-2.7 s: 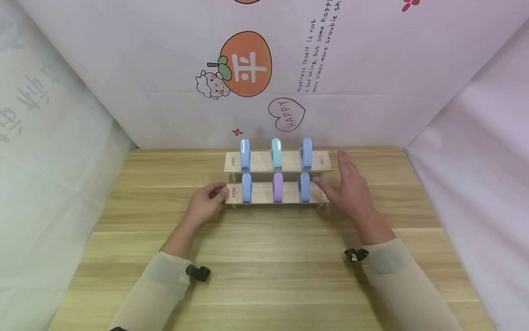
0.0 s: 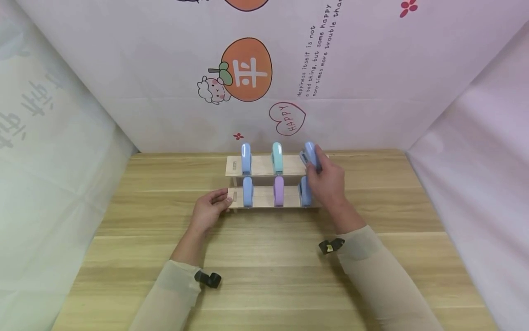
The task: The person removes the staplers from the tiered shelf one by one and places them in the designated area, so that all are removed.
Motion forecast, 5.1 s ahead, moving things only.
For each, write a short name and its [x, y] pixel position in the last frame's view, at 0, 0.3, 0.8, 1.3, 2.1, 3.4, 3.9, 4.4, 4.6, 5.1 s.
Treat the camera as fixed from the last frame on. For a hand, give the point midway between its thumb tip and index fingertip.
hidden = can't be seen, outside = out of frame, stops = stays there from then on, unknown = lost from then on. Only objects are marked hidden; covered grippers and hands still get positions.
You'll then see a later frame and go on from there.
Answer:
blue stapler: [310, 155] [315, 155] [324, 155] [333, 156] [343, 159] [348, 168] [348, 172] [344, 173] stops
right hand: [318, 153] [323, 152] [332, 153] [340, 153] [350, 156] [355, 166] [354, 170] [351, 172] stops

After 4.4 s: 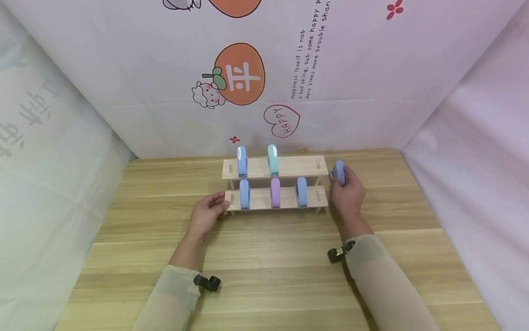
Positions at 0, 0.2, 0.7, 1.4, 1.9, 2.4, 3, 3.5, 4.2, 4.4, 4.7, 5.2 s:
right hand: [346, 171] [345, 172] [345, 174] [345, 175] [347, 173] [349, 168] [339, 160] [322, 158] [301, 158] [294, 159] [285, 161] [278, 159]

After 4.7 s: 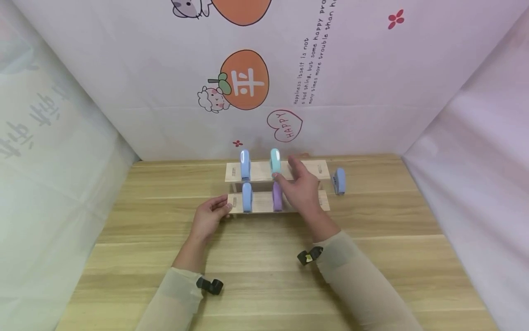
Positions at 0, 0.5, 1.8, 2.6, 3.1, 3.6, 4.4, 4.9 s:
mint green stapler: [275, 163] [275, 163] [277, 163] [283, 162] [292, 162] [300, 162] [313, 163] [319, 164]
right hand: [288, 164] [280, 162] [282, 160] [290, 160] [300, 159] [307, 160] [320, 161] [327, 162]

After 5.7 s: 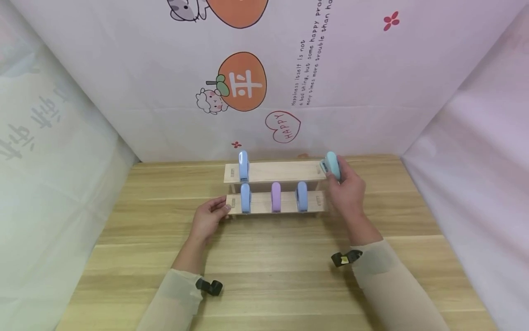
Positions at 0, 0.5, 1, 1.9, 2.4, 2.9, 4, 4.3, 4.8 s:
mint green stapler: [331, 165] [340, 167] [348, 169] [358, 173] [359, 175] [356, 178] stops
right hand: [339, 164] [347, 165] [355, 167] [365, 171] [365, 174] [362, 177] stops

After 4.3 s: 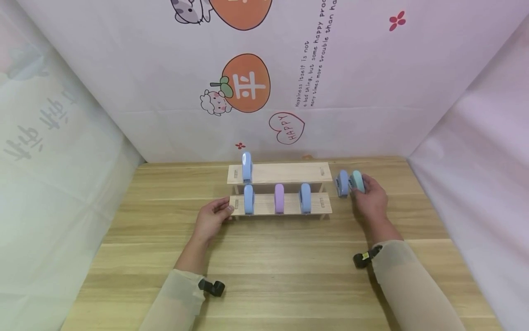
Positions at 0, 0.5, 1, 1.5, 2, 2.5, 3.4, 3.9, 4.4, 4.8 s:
right hand: [364, 181] [367, 181] [372, 178] [370, 174] [360, 168] [348, 165] [322, 164] [310, 164] [297, 166] [283, 169]

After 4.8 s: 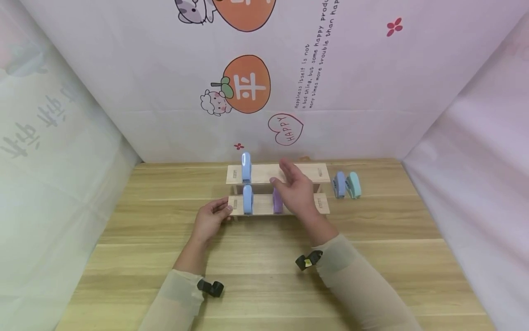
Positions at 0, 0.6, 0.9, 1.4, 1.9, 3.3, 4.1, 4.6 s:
blue stapler: [246, 167] [246, 167] [246, 167] [246, 167] [247, 167] [248, 165] [258, 161] [268, 160]
right hand: [282, 169] [266, 169] [261, 170] [253, 171] [249, 168] [255, 165] [265, 162] [275, 160]

